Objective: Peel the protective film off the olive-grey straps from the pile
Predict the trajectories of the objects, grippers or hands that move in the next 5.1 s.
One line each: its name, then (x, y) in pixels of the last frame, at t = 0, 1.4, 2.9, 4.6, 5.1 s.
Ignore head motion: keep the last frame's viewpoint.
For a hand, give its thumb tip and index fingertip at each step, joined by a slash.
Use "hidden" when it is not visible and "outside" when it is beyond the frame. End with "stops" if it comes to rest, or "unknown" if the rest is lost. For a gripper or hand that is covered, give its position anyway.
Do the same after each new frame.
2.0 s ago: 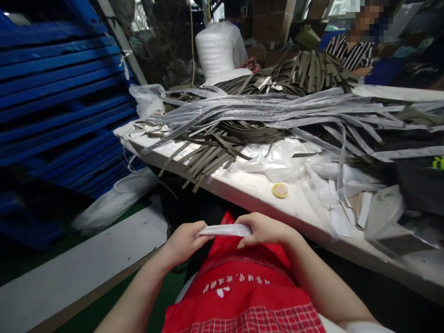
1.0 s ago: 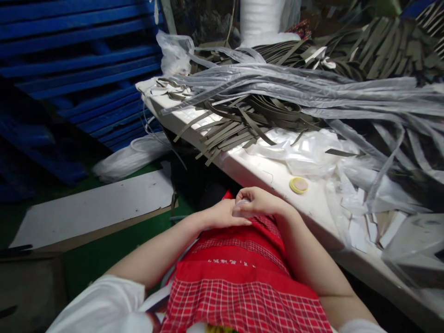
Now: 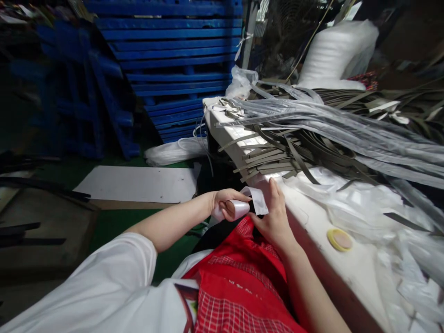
clear plastic film sleeve: (241, 205) (230, 225) (251, 217) (239, 227) (240, 234)
left hand: (251, 199)/(238, 203) (233, 179)/(235, 183) (251, 208)/(254, 200) unknown
right hand: (252, 209)/(272, 179) (249, 208)/(241, 216) (262, 211)/(255, 216) (250, 227)/(247, 223) (243, 243)/(242, 243)

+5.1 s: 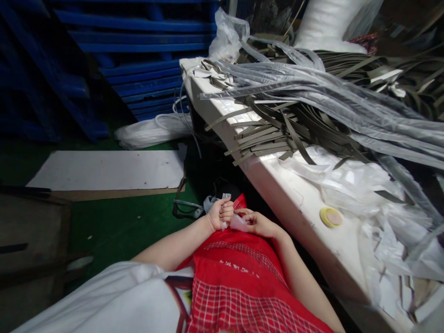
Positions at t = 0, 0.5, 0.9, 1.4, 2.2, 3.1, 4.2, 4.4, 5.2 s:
clear plastic film sleeve: (234, 220) (233, 218) (239, 225) (242, 223) (243, 226) (268, 188) (271, 198) (269, 193) (264, 204)
left hand: (231, 199)/(223, 207) (220, 191)/(224, 194) (233, 211)/(237, 214) (228, 230)/(234, 226) (235, 232)/(237, 229) (272, 191)/(261, 202) (284, 210)/(269, 211) (277, 202)/(260, 208) (278, 208)/(261, 217)
right hand: (239, 230)/(237, 229) (264, 232)/(259, 232) (271, 226)/(271, 230) (271, 228)/(271, 232) (272, 223)/(270, 228) (277, 187)/(276, 185) (275, 198)/(280, 203) (272, 201)/(272, 196) (270, 197)/(267, 201)

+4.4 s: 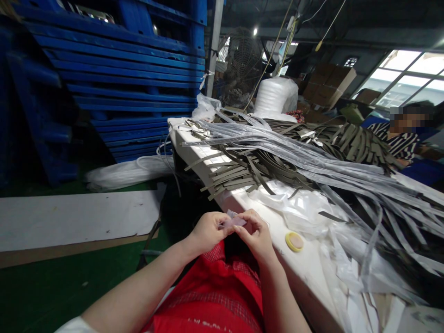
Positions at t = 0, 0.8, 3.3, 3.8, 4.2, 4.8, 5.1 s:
clear plastic film sleeve: (233, 220) (231, 231) (226, 241) (213, 229) (219, 253) (198, 232) (196, 240)
pair of olive-grey straps: hidden hidden (260, 187) (233, 204) (227, 215) (244, 211) (259, 204)
left hand: (240, 228)/(228, 236) (240, 232)/(229, 245) (224, 256)/(215, 258) (219, 238)/(208, 251) (224, 262)/(216, 275) (202, 242)/(206, 246) (198, 251)/(195, 262)
right hand: (234, 226)/(236, 222) (235, 224)/(234, 228) (290, 164)/(297, 167) (254, 222)/(245, 241) (222, 219)/(212, 220) (233, 213)/(226, 216) (253, 202)/(245, 202)

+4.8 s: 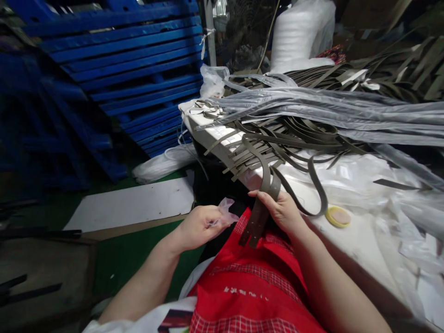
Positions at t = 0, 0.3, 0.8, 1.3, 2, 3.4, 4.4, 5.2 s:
clear plastic film sleeve: (224, 215) (224, 221) (233, 239) (231, 239) (229, 237) (218, 234) (221, 242) (221, 238)
pair of olive-grey straps: (271, 190) (289, 180) (298, 186) (297, 188) (293, 185) (261, 187) (262, 188) (252, 189)
left hand: (229, 224)/(235, 226) (228, 232)/(227, 241) (235, 253)/(239, 259) (235, 252)/(238, 258) (234, 248)/(239, 254) (235, 223)/(230, 233) (241, 220)/(235, 235) (237, 220)/(236, 217)
right hand: (258, 194)/(251, 197) (281, 179)/(271, 180) (309, 171)/(297, 177) (309, 173)/(298, 177) (299, 173)/(289, 178) (260, 191)/(255, 206) (265, 189)/(239, 190) (237, 207)/(242, 210)

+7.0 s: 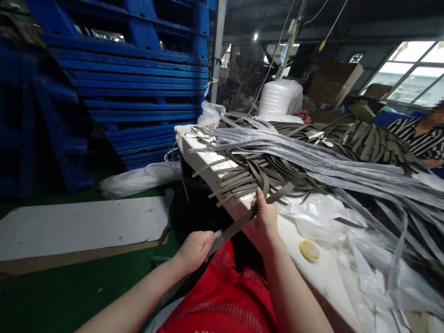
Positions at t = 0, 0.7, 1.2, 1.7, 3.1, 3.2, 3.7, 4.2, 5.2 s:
clear plastic film sleeve: (205, 254) (213, 248) (223, 237) (232, 236) (229, 237) (233, 234) (237, 236) (240, 233) (247, 214)
pair of olive-grey straps: (246, 218) (244, 221) (250, 217) (249, 222) (260, 221) (259, 220) (266, 221) (266, 222) (325, 165)
left hand: (218, 232)/(211, 252) (221, 228)/(216, 250) (228, 226)/(221, 245) (236, 229)/(227, 247) (231, 228)/(227, 244) (234, 227)/(231, 241) (236, 230)/(237, 238) (239, 228)/(240, 238) (319, 159)/(300, 183)
right hand: (254, 190)/(250, 199) (253, 202)/(246, 210) (243, 209)/(234, 220) (251, 207)/(245, 216) (276, 199)/(267, 214) (271, 200)/(262, 216) (282, 199)/(272, 213) (286, 200)/(268, 208) (353, 125)/(304, 136)

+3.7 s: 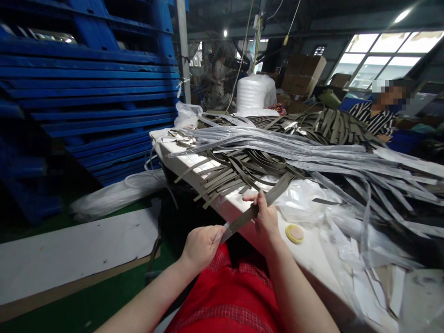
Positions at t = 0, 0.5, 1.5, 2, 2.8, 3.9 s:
clear plastic film sleeve: (223, 235) (226, 231) (222, 212) (223, 217) (211, 217) (198, 198)
pair of olive-grey straps: (248, 215) (250, 215) (286, 153) (300, 149) (250, 175) (214, 174)
left hand: (221, 229)/(224, 236) (224, 226)/(227, 236) (280, 149)/(269, 174) (348, 99)/(309, 152) (374, 10)/(316, 116) (293, 16)/(265, 91)
right hand: (260, 191)/(254, 206) (264, 191)/(250, 202) (300, 114)/(266, 128) outside/(330, 78) unknown

